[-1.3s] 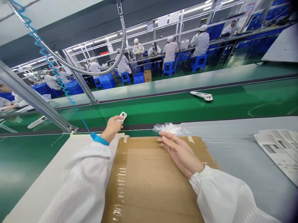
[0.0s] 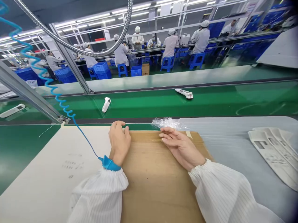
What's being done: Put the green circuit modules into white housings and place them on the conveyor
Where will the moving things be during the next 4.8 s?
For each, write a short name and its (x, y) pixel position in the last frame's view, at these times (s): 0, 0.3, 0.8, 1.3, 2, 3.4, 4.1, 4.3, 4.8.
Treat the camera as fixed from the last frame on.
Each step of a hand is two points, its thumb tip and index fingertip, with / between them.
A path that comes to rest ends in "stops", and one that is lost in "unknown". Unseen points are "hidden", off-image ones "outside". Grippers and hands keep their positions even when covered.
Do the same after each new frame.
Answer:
white body with green circuit module: (184, 94) (184, 94) (184, 94) (184, 94) (148, 101) (146, 131) (129, 125) (132, 125) (138, 126)
white housing cover: (270, 155) (270, 155) (270, 155) (270, 155) (270, 155) (270, 155) (271, 158) (272, 159) (199, 128)
left hand: (126, 127)/(127, 125) (141, 134)/(142, 132) (138, 132)/(140, 131) (138, 132)/(143, 134) (139, 132)/(144, 134) (154, 135)/(156, 134) (140, 126)/(138, 131) (146, 128)/(140, 131) (156, 133)/(151, 131)
right hand: (162, 138)/(164, 130) (161, 138)/(163, 131) (162, 137)/(164, 131) (165, 130)/(166, 126) (154, 104)/(154, 102) (164, 125)/(163, 130) (220, 123)/(222, 123) (265, 145)/(281, 149) (204, 126)/(214, 132)

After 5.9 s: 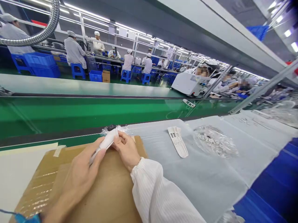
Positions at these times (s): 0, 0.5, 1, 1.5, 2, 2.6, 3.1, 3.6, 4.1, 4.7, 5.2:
white body with green circuit module: (105, 143) (121, 153) hidden (78, 144) (36, 109) outside stops
white housing cover: (106, 143) (119, 156) (63, 156) (84, 144) (36, 109) outside stops
left hand: (104, 151)/(105, 139) (113, 163)/(112, 151) (106, 152)/(104, 138) (94, 142)/(99, 146) (53, 114)/(50, 117) (82, 145)/(82, 140) (86, 148)/(87, 144) (86, 149)/(87, 145) (84, 149)/(86, 145) stops
right hand: (115, 135)/(111, 133) (131, 126)/(121, 139) (106, 139)/(98, 143) (120, 129)/(109, 130) (110, 138)/(108, 135) (105, 146)/(106, 139) (105, 144)/(105, 140) stops

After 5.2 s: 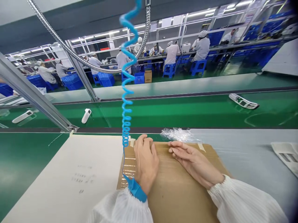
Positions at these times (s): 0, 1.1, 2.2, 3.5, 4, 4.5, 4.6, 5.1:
white housing cover: (287, 159) (287, 159) (291, 163) (271, 164) stops
white housing cover: hidden hidden outside (273, 166) stops
right hand: (174, 148)/(170, 143) (176, 155)/(174, 145) (280, 163)/(284, 166) unknown

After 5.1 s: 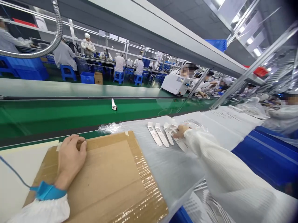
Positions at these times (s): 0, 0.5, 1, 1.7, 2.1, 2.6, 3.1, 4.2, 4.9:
white body with green circuit module: (114, 105) (114, 105) (114, 105) (98, 104) (112, 136) (110, 140) (97, 132) (90, 130) (95, 131)
white housing cover: (155, 134) (147, 139) (144, 137) (144, 137) (144, 137) (144, 137) (144, 137) (119, 140) (101, 139)
bunch of white housing covers: (178, 138) (174, 135) (169, 133) stops
left hand: (85, 141)/(84, 141) (84, 142)/(85, 141) (85, 142)/(87, 144) (103, 111)/(100, 109) (103, 130)/(106, 120) (113, 139)/(113, 135) (91, 137)/(93, 134) (98, 131)/(97, 135) (94, 128)/(102, 136)
right hand: (172, 127)/(176, 126) (143, 130)/(142, 123) (114, 136)/(113, 135) (111, 141)/(109, 144) (123, 122)/(111, 131) (113, 132)/(109, 133) (113, 138)/(114, 144) (118, 120)/(121, 127) (110, 132)/(104, 127)

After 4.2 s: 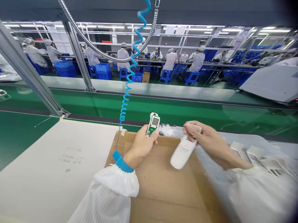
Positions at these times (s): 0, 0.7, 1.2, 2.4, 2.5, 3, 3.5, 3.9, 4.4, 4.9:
white body with green circuit module: (153, 126) (164, 127) (177, 130) (176, 131) (176, 130) (193, 147) (173, 143) (174, 139) (184, 133) (170, 128)
white housing cover: (185, 147) (165, 138) (171, 133) (172, 132) (171, 132) (189, 150) (166, 144) (169, 140) (180, 134) (168, 128)
left hand: (160, 130)/(157, 132) (155, 125)/(160, 135) (166, 138)/(166, 131) (165, 136)/(163, 134) (165, 135)/(163, 134) (167, 158)/(170, 154) (177, 144)/(170, 136) (177, 144)/(171, 135) (162, 135)/(158, 131) (154, 124)/(151, 121)
right hand: (186, 124)/(184, 132) (174, 134)/(166, 127) (175, 134)/(170, 126) (174, 132)/(170, 126) (174, 132)/(170, 126) (195, 130)/(188, 141) (172, 134)/(165, 136) unknown

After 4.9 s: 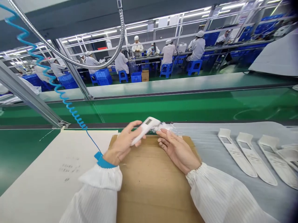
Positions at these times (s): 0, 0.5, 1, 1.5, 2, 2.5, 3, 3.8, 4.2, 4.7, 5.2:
white body with green circuit module: (145, 130) (115, 106) (77, 112) stops
white housing cover: (145, 130) (115, 106) (77, 112) stops
left hand: (143, 125)/(142, 122) (117, 107)/(115, 109) (139, 133)/(140, 131) (135, 133)/(137, 133) stops
right hand: (166, 129)/(161, 129) (164, 131)/(161, 130) (161, 134)/(161, 131) (160, 141)/(162, 130) stops

